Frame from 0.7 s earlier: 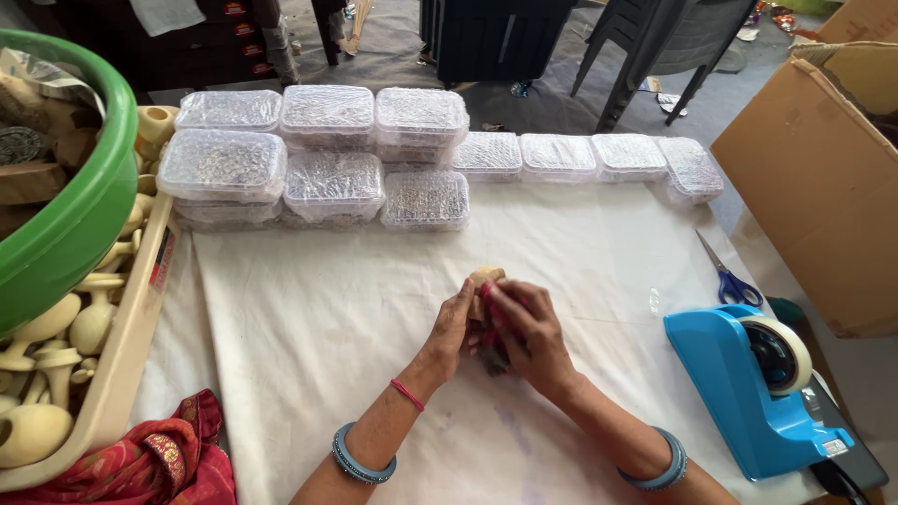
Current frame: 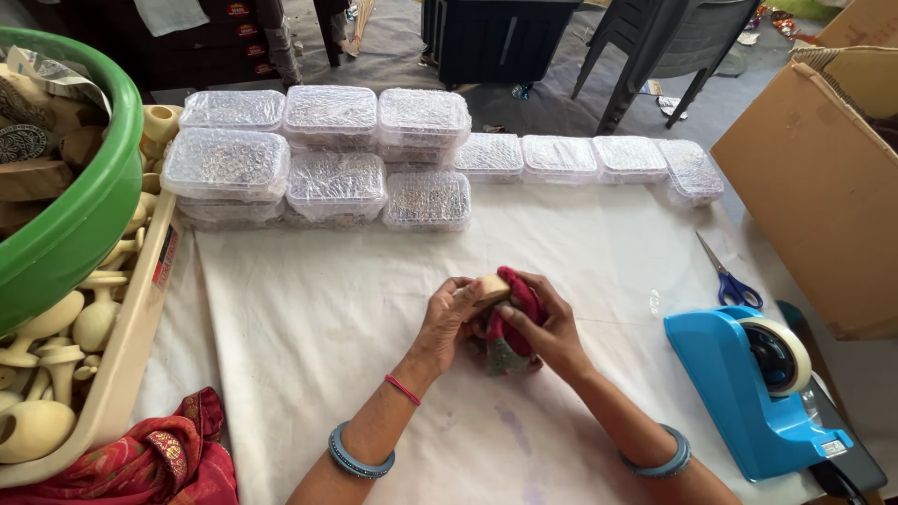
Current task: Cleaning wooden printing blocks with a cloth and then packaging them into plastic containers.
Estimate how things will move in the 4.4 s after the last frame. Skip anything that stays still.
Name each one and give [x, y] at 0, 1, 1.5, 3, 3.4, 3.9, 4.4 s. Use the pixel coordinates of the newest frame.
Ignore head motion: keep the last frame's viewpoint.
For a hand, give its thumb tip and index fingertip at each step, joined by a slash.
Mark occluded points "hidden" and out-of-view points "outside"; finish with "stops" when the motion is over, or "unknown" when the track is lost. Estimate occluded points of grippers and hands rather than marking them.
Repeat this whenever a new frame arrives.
carved wooden printing block: [487, 293] [480, 311] [479, 308] [459, 303] [476, 312] [487, 316] [523, 284]
red floral cleaning cloth: [512, 330] [494, 335] [493, 341] [482, 389] stops
left hand: [478, 285]/[486, 285] [464, 277]/[495, 282] [466, 281]/[495, 283] [437, 270]/[469, 266] [460, 277]/[489, 275] [471, 283]/[500, 282] [464, 286]/[488, 286]
right hand: [503, 310]/[506, 275] [494, 338]/[483, 315] [484, 355]/[466, 333] [481, 424]/[459, 389] [477, 355]/[504, 275] [477, 353]/[501, 277] [515, 316]/[538, 248]

